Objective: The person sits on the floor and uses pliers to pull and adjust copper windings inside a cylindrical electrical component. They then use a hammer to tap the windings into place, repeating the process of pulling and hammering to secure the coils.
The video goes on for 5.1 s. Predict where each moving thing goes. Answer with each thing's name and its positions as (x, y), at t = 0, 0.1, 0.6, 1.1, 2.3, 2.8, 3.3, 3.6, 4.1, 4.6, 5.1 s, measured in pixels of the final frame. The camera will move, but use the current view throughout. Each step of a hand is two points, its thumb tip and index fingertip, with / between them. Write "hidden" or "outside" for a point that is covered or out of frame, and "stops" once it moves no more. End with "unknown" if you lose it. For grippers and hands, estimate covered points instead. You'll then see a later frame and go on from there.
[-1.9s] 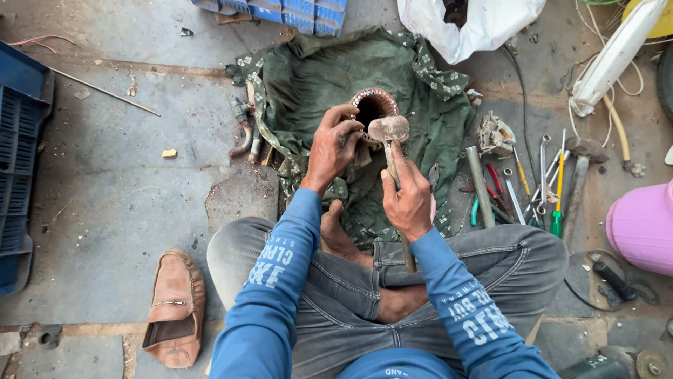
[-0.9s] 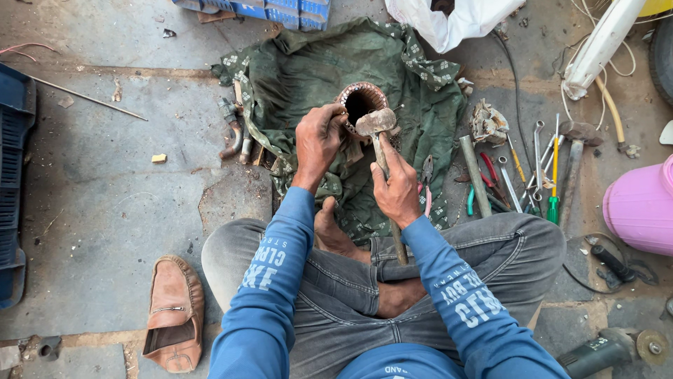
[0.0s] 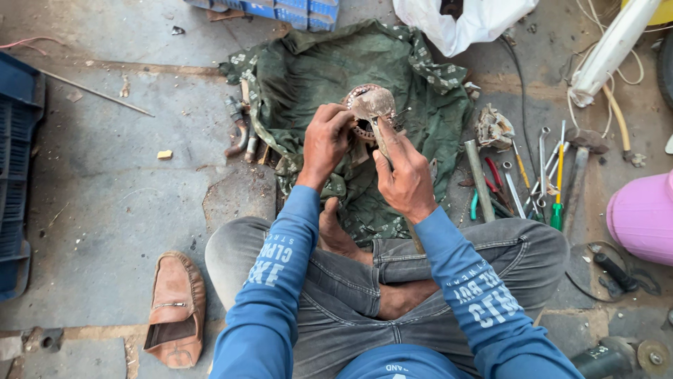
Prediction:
small sledge hammer with metal handle: (386, 148) (384, 150) (390, 150) (383, 154) (383, 157) (386, 158) (388, 170) (383, 157) (384, 162) (392, 170) (393, 172)
left hand: (352, 123)/(352, 113) (350, 124)/(352, 113) (350, 124)/(353, 114) (353, 124)/(354, 113) (332, 120)/(344, 111) (336, 121)/(340, 110) (354, 128)/(352, 118) (349, 129)/(347, 114) (335, 127)/(341, 112) (353, 125)/(352, 121) (357, 128)/(355, 119)
right hand: (377, 151)/(381, 116) (378, 153)/(378, 119) (380, 155)/(381, 123) (375, 158)/(375, 124) (372, 157)/(373, 127) (380, 157)/(389, 126) (380, 173)/(388, 144) (372, 159)/(373, 128) (376, 160)/(381, 130) (385, 173)/(391, 142) (386, 173)/(392, 143)

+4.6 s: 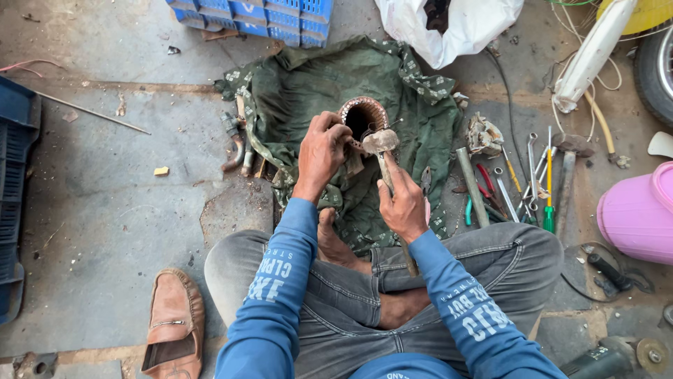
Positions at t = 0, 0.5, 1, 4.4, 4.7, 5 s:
ring-shaped stator with copper windings: (363, 122) (364, 125) (366, 125) hidden (351, 112) (361, 120)
left hand: (348, 138)/(347, 134) (352, 140)/(350, 132) (357, 136)/(354, 134) (334, 109)/(338, 93) (336, 125)/(334, 110) (336, 122)/(338, 110)

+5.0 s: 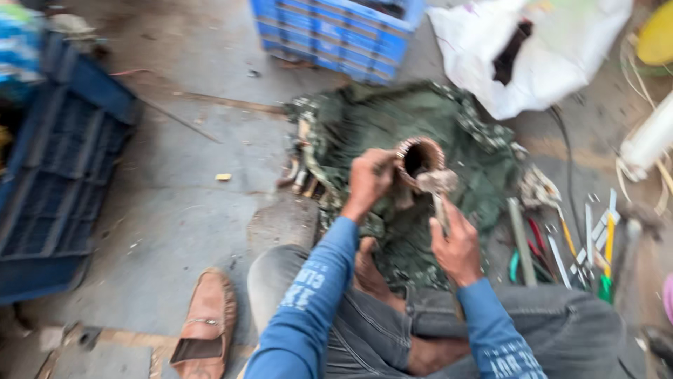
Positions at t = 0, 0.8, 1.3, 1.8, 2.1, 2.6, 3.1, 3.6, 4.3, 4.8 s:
small sledge hammer with metal handle: (442, 217) (443, 222) (442, 222) (436, 206) (431, 204) (435, 210) (427, 205) (435, 205) (436, 207) (422, 205)
left hand: (395, 160)/(399, 149) (400, 166)/(400, 158) (397, 169)/(401, 161) (394, 170)/(399, 162) (392, 170)/(398, 162) (394, 171)/(398, 163) (395, 170)/(397, 163) (397, 172)/(398, 162) (381, 167)/(394, 152) (379, 165)/(394, 150)
right hand: (436, 219)/(444, 196) (434, 222)/(443, 195) (434, 223)/(442, 193) (424, 209)/(433, 179) (422, 209)/(425, 178) (424, 211)/(428, 183) (419, 207)/(422, 177) (425, 205)/(429, 177) (423, 209)/(432, 180) (413, 204)/(421, 173)

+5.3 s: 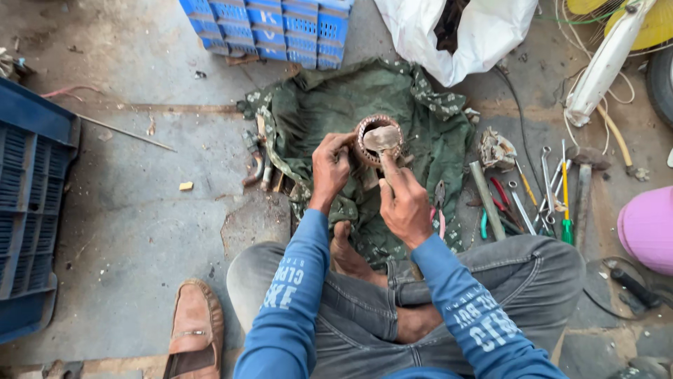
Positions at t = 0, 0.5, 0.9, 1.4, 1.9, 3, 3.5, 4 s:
small sledge hammer with metal handle: (393, 179) (388, 178) (396, 186) (404, 192) (391, 180) (417, 211) (414, 285) (407, 285)
ring-shaped stator with copper windings: (377, 141) (377, 138) (377, 138) (381, 140) (377, 139) (377, 138) (383, 135) (342, 114)
left hand: (345, 147)/(354, 133) (341, 150)/(346, 137) (362, 152)/(360, 140) (366, 150)/(365, 146) (332, 136)/(339, 130) (371, 164)/(372, 148) (388, 155)/(373, 149) (321, 126)/(341, 116)
right hand: (384, 180)/(385, 150) (377, 182)/(377, 153) (388, 188)/(392, 160) (394, 191)/(400, 160) (378, 181)/(378, 151) (403, 211)/(410, 183) (398, 278)/(396, 252) (392, 275)/(394, 248)

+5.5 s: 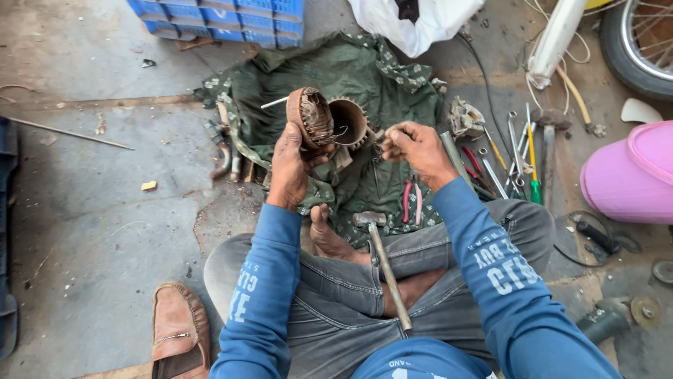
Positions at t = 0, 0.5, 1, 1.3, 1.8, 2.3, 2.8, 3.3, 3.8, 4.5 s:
ring-shaped stator with copper windings: (310, 119) (334, 121) (348, 129) (348, 130) (351, 131) (350, 134) (337, 132) (345, 129) (350, 133) (333, 127)
short thin metal pin: (274, 102) (298, 101) (319, 107) (319, 109) (322, 109) (317, 112) (306, 115) (314, 109) (321, 111) hidden
left hand: (290, 124)/(314, 123) (311, 130)/(334, 129) (331, 140)/(346, 146) (332, 138)/(349, 144) (340, 140)/(355, 145) (336, 139)/(352, 142) (322, 136)/(338, 137) (325, 137)/(346, 138) (334, 141)/(351, 147) (303, 132)/(328, 133)
right hand: (391, 129)/(384, 133) (418, 133)/(413, 122) (357, 157)/(362, 143) (360, 153)/(361, 144) (360, 142)/(364, 141) (373, 130)/(376, 130) (395, 113)/(401, 116) (389, 127)/(390, 125) (358, 141)/(363, 141) (420, 108)/(420, 107)

